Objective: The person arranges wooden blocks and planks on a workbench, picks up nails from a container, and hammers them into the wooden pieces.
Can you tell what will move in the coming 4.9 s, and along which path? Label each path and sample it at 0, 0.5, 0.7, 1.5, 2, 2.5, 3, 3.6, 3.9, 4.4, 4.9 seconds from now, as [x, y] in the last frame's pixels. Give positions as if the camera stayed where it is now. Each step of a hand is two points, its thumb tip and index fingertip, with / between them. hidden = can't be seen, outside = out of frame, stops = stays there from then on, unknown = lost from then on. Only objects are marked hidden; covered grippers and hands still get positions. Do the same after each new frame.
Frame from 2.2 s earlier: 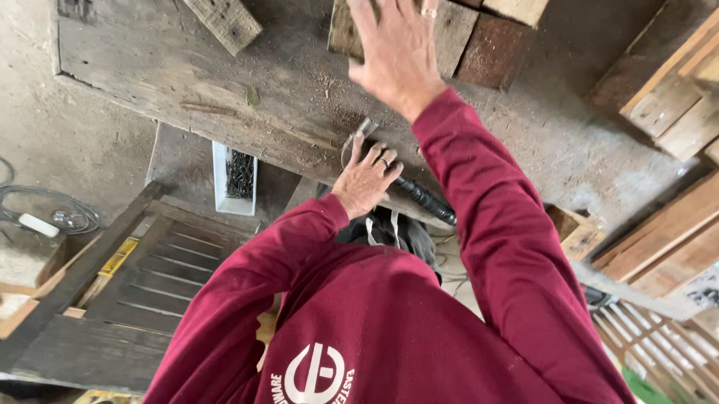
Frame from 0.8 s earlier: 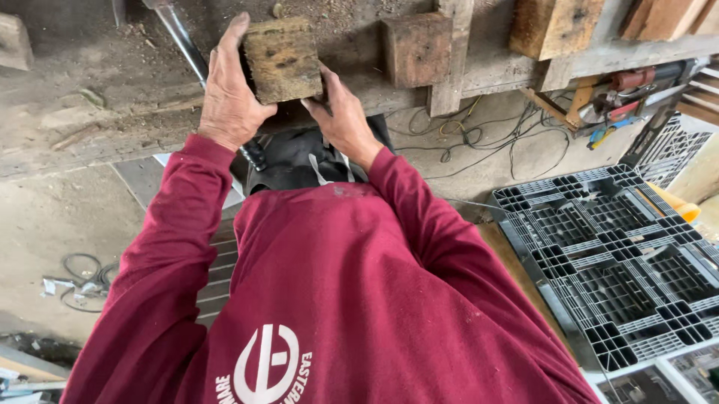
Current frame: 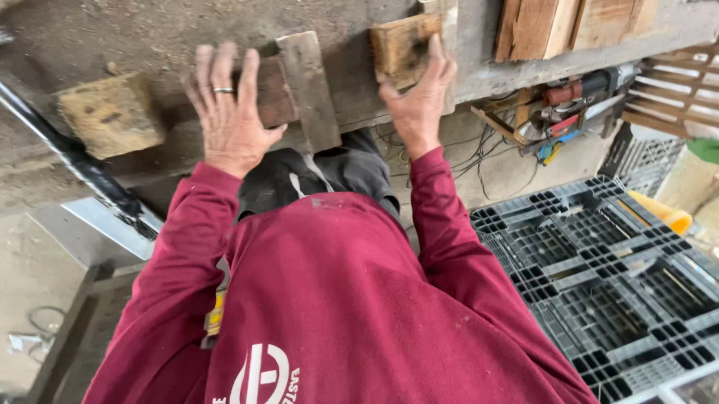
orange wooden block with attached grey slat: [409, 50] [432, 50] [437, 39] [437, 39] [437, 39] [437, 39] [437, 39] [462, 46] [447, 55] [458, 46] [465, 33]
long light wooden plank with bark edge: [601, 22] [601, 22] [601, 22] [601, 22] outside outside [253, 112] [264, 95] [257, 103] [273, 96] [299, 81]
reddish-orange wooden plank: [559, 27] [559, 27] outside outside stops
left hand: [293, 129]/[252, 51] [404, 105]/[389, 47] [460, 97]/[455, 45] [518, 24]/[525, 2] outside outside [329, 111]/[341, 111] [423, 107]/[410, 53] [426, 90]/[428, 12] [427, 81]/[431, 4] [422, 87]/[432, 5]
right hand: [384, 79]/[441, 34] [471, 64]/[507, 32] [586, 19]/outside outside outside [655, 21]/outside [421, 50]/[416, 29] [458, 78]/[478, 11] [412, 82]/[444, 10] [418, 75]/[451, 10] [422, 74]/[452, 2]

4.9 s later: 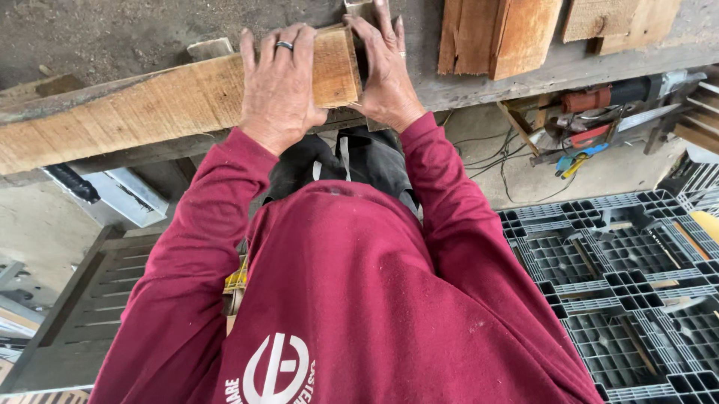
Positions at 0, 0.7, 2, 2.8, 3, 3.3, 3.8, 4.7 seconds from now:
orange wooden block with attached grey slat: [362, 56] [360, 55] [356, 84] [354, 79] [357, 75] [322, 85] [212, 215] hidden
long light wooden plank with bark edge: [174, 103] [173, 103] [178, 102] [194, 96] [199, 94] [168, 120] [92, 81] [92, 81]
left hand: [322, 111]/[309, 27] [324, 103]/[312, 26] [329, 107]/[315, 21] [327, 107]/[308, 22] [329, 105]/[313, 14] [334, 133]/[302, 64] [167, 218]/[152, 209] [142, 197]/[139, 196]
right hand: [327, 94]/[349, 19] [326, 95]/[347, 20] [327, 94]/[351, 21] [327, 90]/[351, 18] [327, 90]/[353, 15] [357, 117]/[368, 60] [194, 205]/[183, 196] [112, 187]/[105, 192]

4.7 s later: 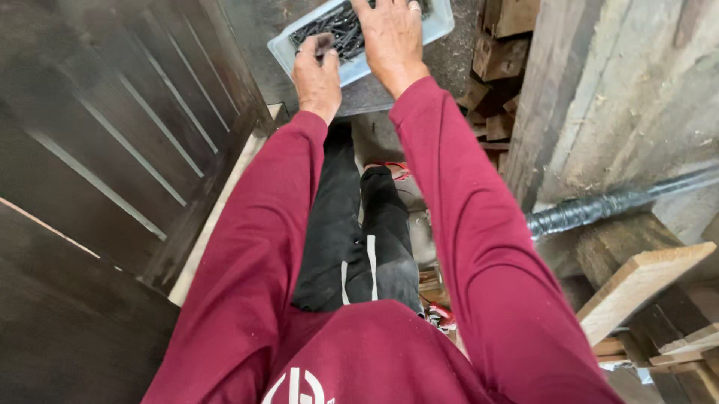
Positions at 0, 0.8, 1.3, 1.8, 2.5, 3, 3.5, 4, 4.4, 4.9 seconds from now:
handful of dark metal nails: [329, 47] [373, 20] [371, 28] [348, 34] [340, 41] [336, 40] [353, 40] [360, 35] [360, 45] [344, 40]
left hand: [332, 52]/[328, 38] [363, 8]/outside outside/[381, 4] outside/[352, 13] [318, 4]/[340, 26] [287, 9]/[327, 28] [306, 1]/[347, 27] outside/[370, 21] outside/[369, 51] outside/[358, 29]
right hand: [370, 23]/outside [378, 29]/[378, 11] [377, 36]/[377, 5] [408, 34]/[406, 9] [379, 19]/[381, 10] [358, 49]/[368, 36] [378, 68]/[384, 75] [367, 56]/[372, 47] [368, 32]/[367, 21] [424, 15]/[415, 14]

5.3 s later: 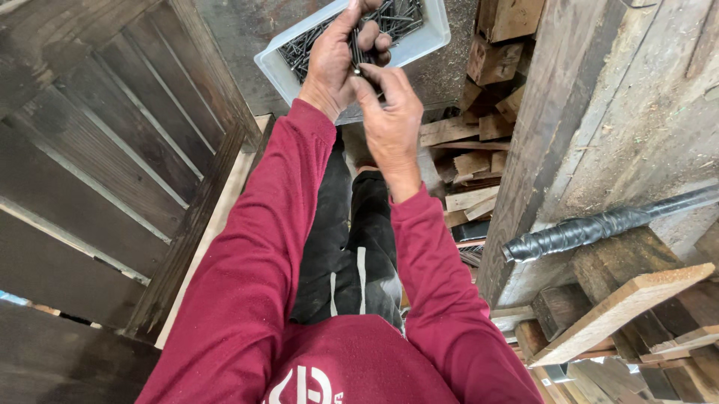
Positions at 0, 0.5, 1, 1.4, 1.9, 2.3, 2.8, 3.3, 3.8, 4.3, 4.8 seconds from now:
handful of dark metal nails: [357, 52] [363, 59] [379, 65] [367, 72] [351, 59] [373, 58] [379, 67] [380, 59] [392, 85] [543, 295] [537, 310]
left hand: [348, 2]/[373, 8] [336, 0]/[360, 37] [376, 34]/[406, 35] [382, 37]/[417, 28] [358, 24]/[391, 35] [361, 8]/[376, 30] [369, 6]/[386, 22] [365, 5]/[385, 25] [373, 24]/[392, 47] [560, 248]/[573, 256] [558, 271]/[557, 277]
right hand: [356, 81]/[364, 60] [366, 84]/[372, 82] [398, 59]/[385, 52] [390, 68]/[383, 68] [427, 53]/[429, 57] [390, 72]/[394, 68] [382, 86]/[385, 86] [394, 96]/[394, 95] [410, 102]/[411, 105] [542, 319]/[547, 314] [550, 333]/[538, 331]

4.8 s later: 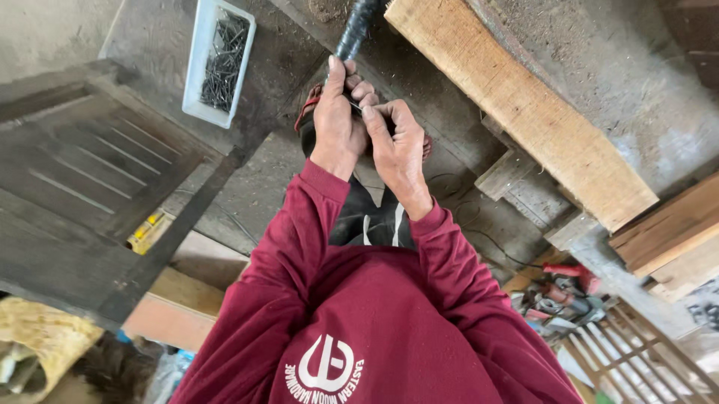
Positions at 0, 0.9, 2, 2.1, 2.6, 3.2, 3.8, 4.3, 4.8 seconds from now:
claw hammer with black taped handle: [357, 25] [357, 25] [583, 264] [574, 270] [561, 245] [574, 264] [569, 255] [580, 268] [663, 352]
handful of dark metal nails: [353, 103] [293, 78] [617, 171] [645, 201] [667, 207] [667, 218] [635, 208] [633, 216] [624, 207]
left hand: [328, 60]/[348, 68] [308, 64]/[311, 73] [630, 180]/[614, 184] [661, 209]/[641, 208] [670, 212]/[670, 206] [669, 232]/[668, 226] [641, 224]/[635, 218] [638, 231]/[641, 227] [638, 212]/[640, 210]
right hand: [371, 111]/[375, 121] [330, 51]/[381, 28] [531, 250]/[536, 250] [534, 261]/[537, 264] [553, 270]/[556, 269] [557, 278]/[551, 280] [547, 269]/[539, 264] [559, 282]/[548, 280] [637, 337]/[621, 325]

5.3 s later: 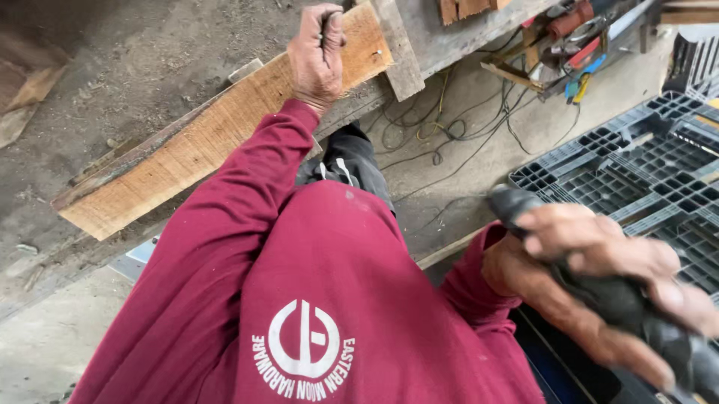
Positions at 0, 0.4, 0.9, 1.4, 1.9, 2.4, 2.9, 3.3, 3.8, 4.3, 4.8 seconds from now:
claw hammer with black taped handle: [629, 309] [618, 254] [423, 127] [404, 109] [408, 104] [400, 106] [387, 106] [389, 107] [415, 101] [405, 108] [395, 103]
handful of dark metal nails: [326, 27] [319, 30] [326, 21] [331, 84] [308, 63] [311, 93] [314, 92] [320, 88] [316, 46] [341, 52] [278, 47]
left hand: [339, 19]/[339, 17] [330, 16]/[324, 2] [328, 14]/[329, 15] [352, 83]/[335, 67] [329, 68]/[317, 56] [313, 70]/[320, 62] [320, 75]/[323, 68] [330, 75]/[329, 69] [340, 40]/[338, 41] [352, 47]/[352, 38] [287, 29]/[294, 31]
right hand: [572, 285]/[559, 238] [553, 249]/[548, 194] [396, 166]/[398, 172] [404, 157]/[407, 159] [415, 153]/[421, 155] [399, 153]/[403, 159] [386, 151]/[392, 158] [389, 150]/[394, 158] [402, 152]/[408, 156] [402, 154]/[408, 155] [403, 146]/[408, 151]

